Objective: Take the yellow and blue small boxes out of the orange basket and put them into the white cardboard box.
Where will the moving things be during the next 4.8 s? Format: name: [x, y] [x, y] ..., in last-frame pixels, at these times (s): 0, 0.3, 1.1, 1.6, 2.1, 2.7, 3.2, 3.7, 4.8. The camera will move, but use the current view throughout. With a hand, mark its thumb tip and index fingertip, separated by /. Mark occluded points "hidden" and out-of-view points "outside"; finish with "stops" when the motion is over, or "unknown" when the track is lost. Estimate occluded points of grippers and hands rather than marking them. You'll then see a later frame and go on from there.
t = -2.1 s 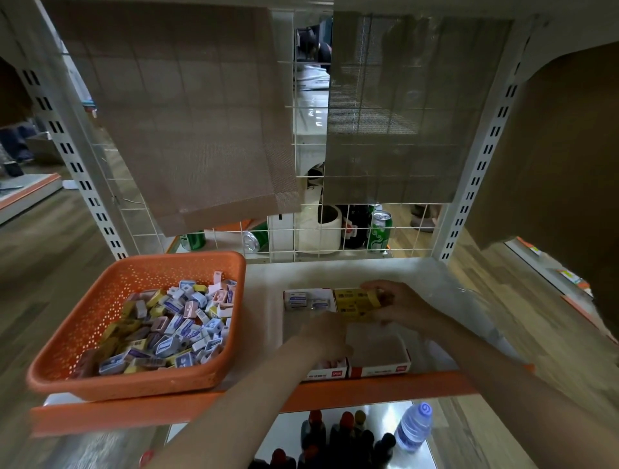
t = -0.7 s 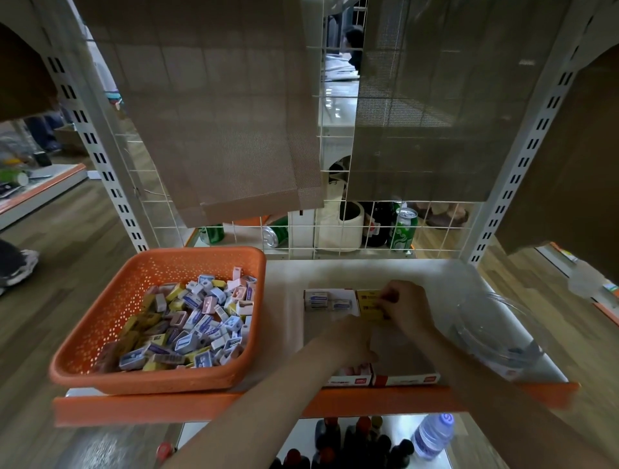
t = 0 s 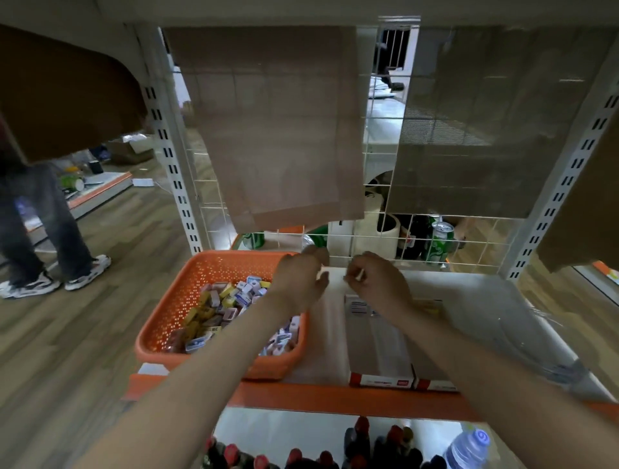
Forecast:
small blue and white box: hidden hidden [264, 288] [282, 286] [288, 282] [384, 281] [391, 304] [381, 309] hidden
small blue and white box: hidden hidden hidden hidden hidden [325, 279] [351, 289] [350, 292] [381, 299]
left hand: [326, 268]/[329, 259] [250, 276]/[257, 263] [218, 294]/[226, 287] [242, 288]/[250, 274] [234, 286]/[238, 277] [319, 277]/[321, 266] [348, 284]/[350, 272] [347, 287]/[349, 276] [357, 299]/[349, 278]
right hand: [344, 277]/[347, 277] [283, 290]/[273, 286] [270, 290]/[260, 285] [286, 293]/[273, 279] [296, 288]/[281, 273] [381, 288]/[377, 276] [390, 309]/[385, 302] [380, 309]/[377, 308] [378, 300]/[377, 289]

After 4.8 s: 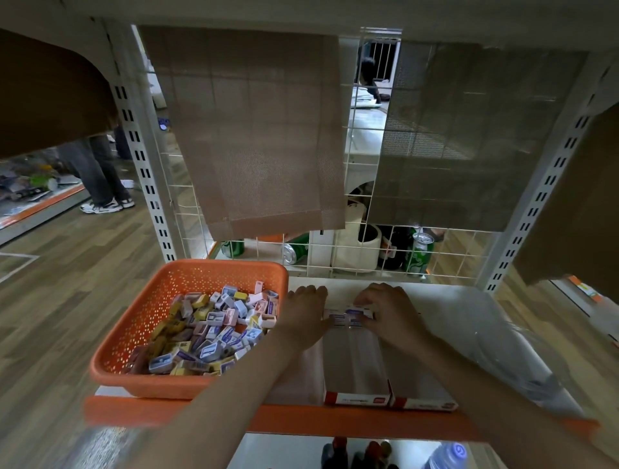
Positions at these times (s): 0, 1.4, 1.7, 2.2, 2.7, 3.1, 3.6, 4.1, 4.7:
small blue and white box: hidden hidden hidden [224, 341] [249, 312] [254, 306] [333, 290] [489, 312] hidden
small blue and white box: hidden hidden hidden hidden hidden hidden [298, 294] [403, 314] [452, 325]
left hand: [333, 312]/[326, 290] [295, 289]/[302, 269] [199, 301]/[206, 290] [188, 314]/[201, 302] [215, 344]/[228, 329] [221, 329]/[227, 320] [294, 299]/[300, 285] [401, 321]/[403, 312] [449, 327]/[464, 296]
right hand: [355, 314]/[354, 302] [322, 300]/[314, 292] [245, 311]/[239, 307] [214, 350]/[209, 341] [255, 321]/[246, 308] [260, 315]/[254, 302] [333, 300]/[334, 289] [500, 325]/[496, 316] [496, 348]/[497, 326]

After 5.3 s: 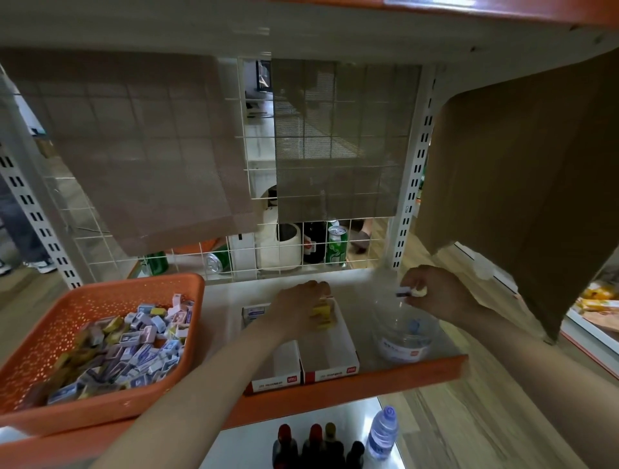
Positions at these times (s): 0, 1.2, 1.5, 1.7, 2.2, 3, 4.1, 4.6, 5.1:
small blue and white box: hidden hidden hidden hidden [160, 318] [166, 313] [271, 291] [259, 325] [256, 322]
small blue and white box: hidden hidden hidden hidden hidden hidden [188, 299] [227, 308] [226, 310]
left hand: [328, 312]/[331, 287] [98, 341]/[113, 330] [99, 344]/[112, 335] [100, 343]/[115, 333] [127, 350]/[136, 340] [132, 343]/[143, 333] [185, 305]/[191, 296] [222, 311]/[232, 291] [223, 310]/[231, 301]
right hand: [404, 301]/[404, 292] [149, 347]/[141, 343] [155, 357]/[144, 359] [154, 353]/[144, 354] [159, 328]/[151, 321] [169, 321]/[165, 309] [270, 298]/[275, 290] [259, 322]/[261, 321] [251, 317]/[251, 321]

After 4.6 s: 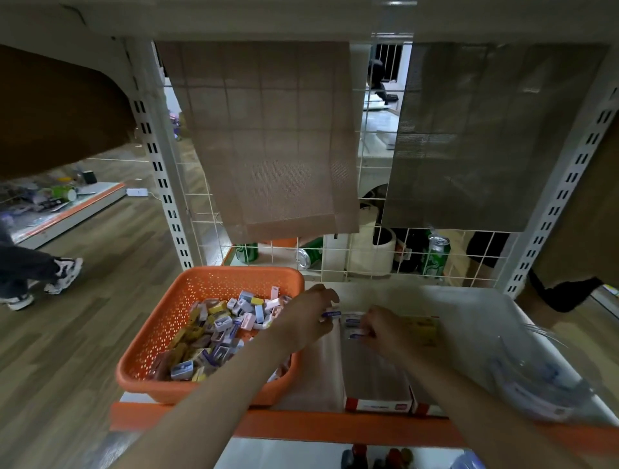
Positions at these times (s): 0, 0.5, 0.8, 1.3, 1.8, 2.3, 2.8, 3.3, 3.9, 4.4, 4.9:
small blue and white box: [332, 313] [330, 314] [329, 317] [348, 320] [357, 330] [351, 330] hidden hidden hidden hidden hidden
small blue and white box: hidden hidden hidden hidden hidden hidden hidden hidden [253, 314] [320, 303] [521, 317]
small blue and white box: hidden hidden hidden hidden hidden hidden hidden hidden hidden [262, 311] [374, 321]
left hand: [327, 316]/[337, 296] [327, 315]/[335, 306] [326, 319]/[335, 305] [343, 325]/[347, 277] [344, 349]/[338, 322] [346, 351]/[337, 326] [272, 292]/[280, 282] [210, 328]/[217, 326] [203, 350]/[216, 336] [263, 314]/[272, 298] [365, 322]/[372, 311]
right hand: [358, 332]/[359, 330] [350, 325]/[347, 329] [350, 327]/[349, 329] [349, 326]/[347, 316] [363, 326]/[360, 326] [355, 325]/[350, 328] [322, 299]/[323, 301] [267, 329]/[263, 325] [275, 337]/[259, 326] [324, 316]/[314, 304] [525, 334]/[517, 322]

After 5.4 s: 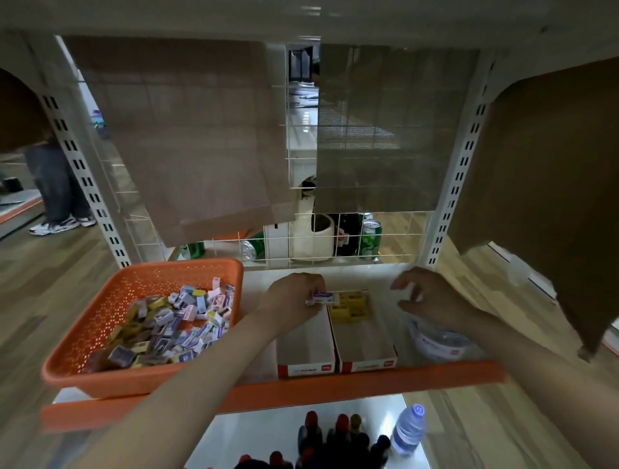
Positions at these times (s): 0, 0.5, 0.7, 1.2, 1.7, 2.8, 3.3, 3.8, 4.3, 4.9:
small blue and white box: [323, 298] [298, 286] [297, 280] [318, 288] [304, 306] [288, 311] hidden hidden hidden hidden
left hand: [320, 298]/[321, 292] [309, 287]/[296, 284] [306, 291]/[296, 280] [278, 299]/[278, 288] [279, 332]/[278, 311] [273, 286]/[274, 276] [146, 303]/[153, 287] [137, 311]/[149, 289] [130, 354]/[141, 330] [131, 342]/[134, 321]
right hand: [401, 307]/[393, 293] [307, 286]/[307, 295] [290, 280]/[298, 287] [320, 298]/[318, 287] [303, 310]/[300, 301] [284, 286]/[282, 281] [202, 313]/[190, 312] [183, 328]/[183, 334] [188, 324]/[178, 326] [195, 322]/[187, 322]

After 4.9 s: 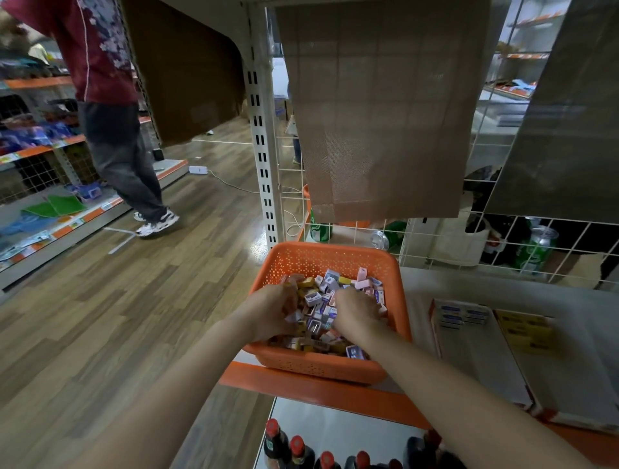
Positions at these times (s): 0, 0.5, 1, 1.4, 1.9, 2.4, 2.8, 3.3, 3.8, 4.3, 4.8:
small blue and white box: hidden [361, 295] [409, 287] [494, 308] [479, 326] [471, 327] [473, 326] hidden hidden hidden hidden
small blue and white box: hidden [318, 299] [367, 290] [446, 298] [446, 303] [444, 304] [444, 304] [483, 313] outside hidden hidden
left hand: [299, 321]/[300, 300] [322, 312]/[321, 298] [368, 296]/[374, 283] [444, 305]/[448, 295] [448, 307]/[452, 299] [447, 307]/[448, 298] [447, 308]/[450, 295] [489, 319]/[494, 267] [553, 336]/[534, 334] [570, 348]/[555, 343] [428, 284]/[418, 285]
right hand: [347, 312]/[339, 310] [358, 304]/[357, 290] [410, 300]/[407, 287] [496, 321]/[497, 309] [484, 321]/[479, 315] [477, 318]/[467, 317] [471, 318]/[465, 314] [486, 321]/[485, 306] outside outside [458, 300]/[449, 292]

